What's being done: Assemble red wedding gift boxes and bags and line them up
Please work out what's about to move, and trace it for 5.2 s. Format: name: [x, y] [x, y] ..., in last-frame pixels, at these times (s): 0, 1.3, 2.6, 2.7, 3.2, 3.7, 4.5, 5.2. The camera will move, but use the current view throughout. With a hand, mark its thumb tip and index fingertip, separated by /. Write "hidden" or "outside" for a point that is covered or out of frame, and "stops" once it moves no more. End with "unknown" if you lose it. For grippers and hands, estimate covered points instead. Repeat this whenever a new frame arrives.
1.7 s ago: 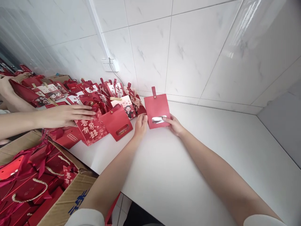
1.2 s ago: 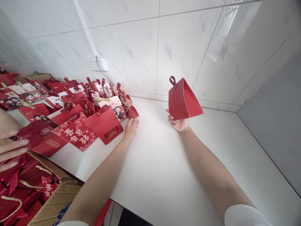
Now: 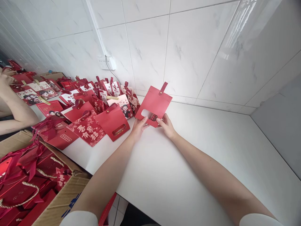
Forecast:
red window gift box with strap: [154, 107] [156, 109] [150, 107] [152, 105] [147, 106] [151, 109] [148, 106] [155, 116]
left hand: [147, 117]/[147, 112] [148, 119]/[145, 114] [141, 116]/[149, 113] [141, 115]/[149, 111] [133, 113]/[141, 106] [135, 122]/[134, 111] [138, 117]/[133, 104] [101, 110]/[100, 108]
right hand: [158, 119]/[157, 114] [168, 110]/[164, 113] [158, 111]/[152, 110] [162, 105]/[156, 112] [162, 108]/[162, 117] [161, 110]/[156, 117] unknown

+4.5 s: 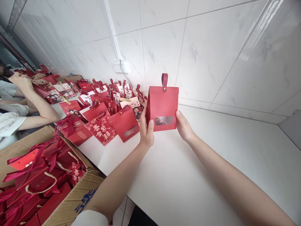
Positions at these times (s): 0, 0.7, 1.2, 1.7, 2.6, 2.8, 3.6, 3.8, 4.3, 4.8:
red window gift box with strap: [163, 109] [167, 119] [195, 113] [220, 94] [99, 101] [95, 101] [131, 98] [125, 97] [133, 99] [121, 100]
red window gift box with folded strap: [125, 124] [128, 124] [155, 125] [177, 120] stops
left hand: [152, 119]/[148, 105] [116, 110]/[115, 108] [154, 120]/[151, 110] [159, 122]/[161, 117] [110, 114]/[115, 112] [109, 114]/[113, 110] [126, 109]/[122, 107] [131, 113]/[123, 107] [140, 116]/[133, 109] unknown

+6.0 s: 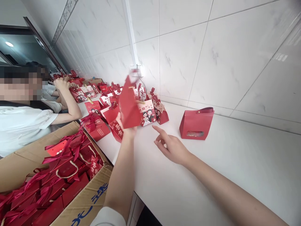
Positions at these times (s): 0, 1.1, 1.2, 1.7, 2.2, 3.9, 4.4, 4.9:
red window gift box with strap: [129, 104] [150, 110] [151, 106] hidden hidden [161, 145] stops
left hand: [122, 113]/[128, 111] [157, 119]/[163, 121] [154, 116]/[162, 117] unknown
right hand: [159, 143]/[154, 127] [168, 126]/[157, 110] [177, 120]/[167, 108] [225, 103]/[213, 105] [189, 105]/[168, 107] [199, 114]/[198, 119] [196, 113]/[196, 119] [195, 111]/[198, 121]

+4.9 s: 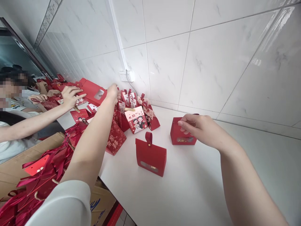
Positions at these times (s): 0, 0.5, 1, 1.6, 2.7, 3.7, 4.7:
red window gift box with strap: [151, 157] [158, 155] [168, 147] [172, 158] [178, 142] [178, 143] [168, 140]
red floral gift box with gold characters: [115, 137] [115, 137] [115, 137] [159, 134] [166, 122] stops
red window gift box with strap: [100, 131] [100, 131] [100, 131] [100, 131] [118, 134] [126, 129] [142, 137]
left hand: [118, 82]/[122, 83] [161, 123]/[161, 123] [109, 130]/[106, 141] [155, 132]/[156, 131] [123, 125]/[115, 125] [132, 137]/[118, 118] [137, 131]/[137, 124]
right hand: [181, 122]/[185, 131] [171, 143]/[172, 150] [176, 142]/[182, 144] [185, 151]/[190, 153] [189, 139]/[192, 141] [188, 138]/[190, 142] [173, 132]/[174, 136]

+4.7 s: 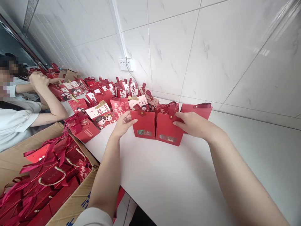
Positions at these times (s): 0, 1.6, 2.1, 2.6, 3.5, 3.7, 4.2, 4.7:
red window gift box with strap: [170, 129] [204, 142] [201, 134] hidden hidden hidden [212, 117] [212, 117]
red window gift box with folded strap: [196, 112] [209, 115] [279, 65] [214, 133] [202, 128] [199, 136] [187, 146] [177, 143]
red window gift box with strap: [144, 124] [174, 120] stops
left hand: [138, 120]/[138, 113] [136, 113]/[132, 110] [204, 176]/[211, 160] [178, 123]/[191, 127] [174, 136]/[176, 118] [177, 136]/[181, 125] [176, 138]/[176, 130] [171, 132]/[167, 133]
right hand: [176, 120]/[177, 124] [221, 110]/[217, 110] outside [210, 106]/[209, 103] [220, 95]/[215, 94] [202, 108]/[199, 103] [187, 130]/[178, 130] [177, 121]/[169, 116]

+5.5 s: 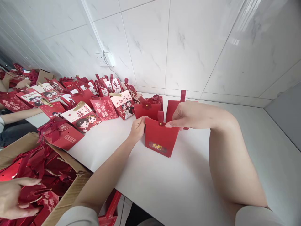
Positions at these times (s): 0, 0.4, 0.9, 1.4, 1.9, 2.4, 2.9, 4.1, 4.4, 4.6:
red window gift box with folded strap: [160, 137] [161, 138] [170, 127] [163, 116] [172, 121] [171, 121] [171, 121] [171, 120] [174, 125] [171, 128]
left hand: [147, 117]/[152, 123] [151, 122]/[157, 118] [165, 146]/[163, 117] [156, 125]/[161, 117] [167, 134]/[162, 139] [167, 134]/[163, 135] [167, 135]/[162, 139] [162, 125]/[162, 123] [164, 134]/[167, 127] [163, 139]/[166, 129]
right hand: [168, 126]/[184, 130] [161, 129]/[174, 139] [171, 103]/[183, 111] [169, 125]/[185, 133] [181, 133]/[183, 140] [177, 137]/[179, 137] [179, 137]/[180, 140] [184, 133]/[188, 141] [186, 129]/[181, 128] [184, 134]/[177, 134]

